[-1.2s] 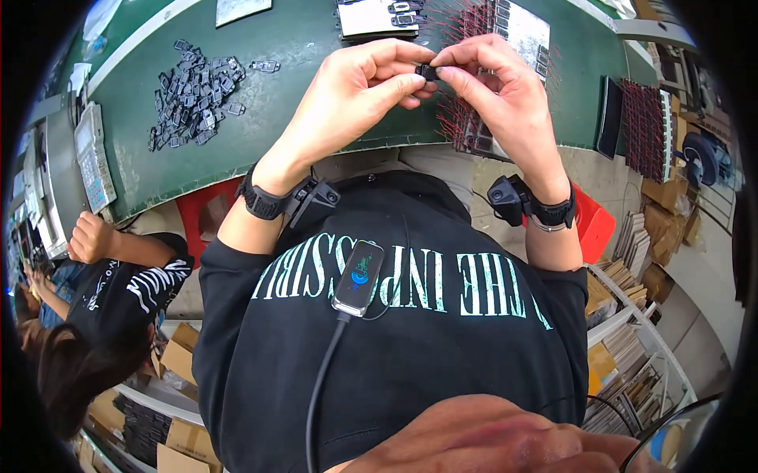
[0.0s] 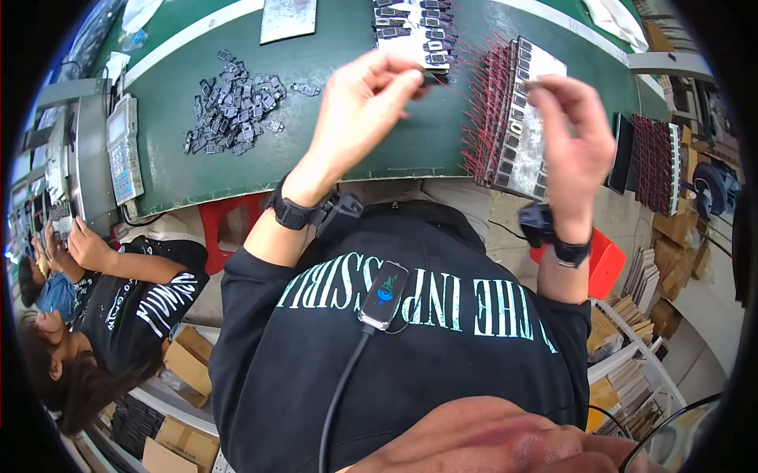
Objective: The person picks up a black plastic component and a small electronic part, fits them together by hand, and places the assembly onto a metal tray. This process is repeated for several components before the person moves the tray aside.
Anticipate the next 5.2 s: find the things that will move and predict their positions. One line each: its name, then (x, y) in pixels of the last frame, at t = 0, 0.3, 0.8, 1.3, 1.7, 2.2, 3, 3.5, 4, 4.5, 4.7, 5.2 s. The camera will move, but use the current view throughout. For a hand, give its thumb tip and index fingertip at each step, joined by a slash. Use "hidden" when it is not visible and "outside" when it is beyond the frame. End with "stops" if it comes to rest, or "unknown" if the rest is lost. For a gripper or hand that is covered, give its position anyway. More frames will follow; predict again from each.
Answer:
black plastic assembly with wires: (430, 79) (400, 46) (431, 68) stops
black plastic housing: (306, 89) (306, 89) (306, 89) (306, 89) (347, 105) (524, 138) (509, 134) (508, 140) (493, 123) (423, 75) (422, 76) (418, 81)
small electronic part with red wires: (570, 102) (570, 102) (570, 102) (570, 102) (588, 120) (535, 155) (512, 135) (510, 141) (494, 123) (424, 75) (423, 76) (419, 81)
left hand: (418, 77)/(421, 76) (384, 42)/(378, 42) (334, 41)/(332, 51) (304, 96)/(302, 87) (340, 102)/(347, 92) (506, 121)/(514, 107) (497, 131)/(506, 120) (496, 137)/(501, 130) (480, 115)/(477, 109) (411, 77)/(400, 73) (409, 78)/(399, 75) (399, 83)/(396, 76)
right hand: (537, 95)/(537, 77) (613, 113)/(610, 105) (629, 121)/(626, 124) (585, 118)/(584, 107) (591, 125)/(593, 117) (541, 159)/(540, 139) (519, 140)/(518, 129) (514, 141)/(516, 128) (564, 129)/(551, 118) (603, 142)/(600, 142) (603, 140)/(600, 137) (633, 147)/(624, 166)

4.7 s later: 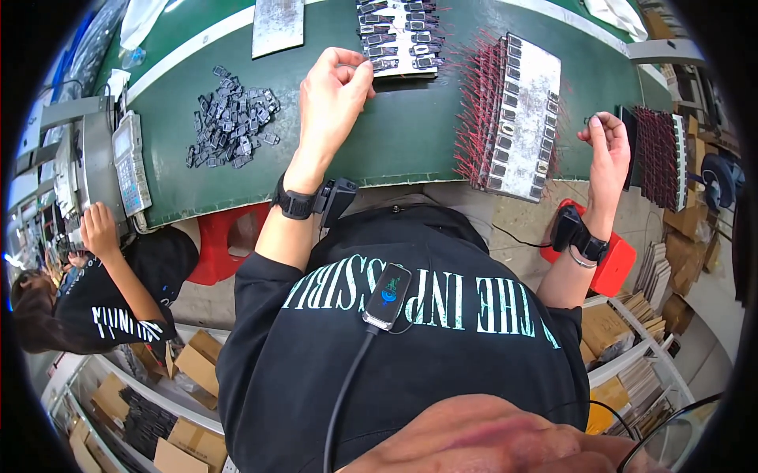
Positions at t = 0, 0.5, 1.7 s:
left hand: (370, 69)/(362, 67) (353, 74)/(351, 68) (623, 154)/(600, 147)
right hand: (597, 117)/(593, 114) (629, 120)/(621, 142) (619, 159)/(598, 217)

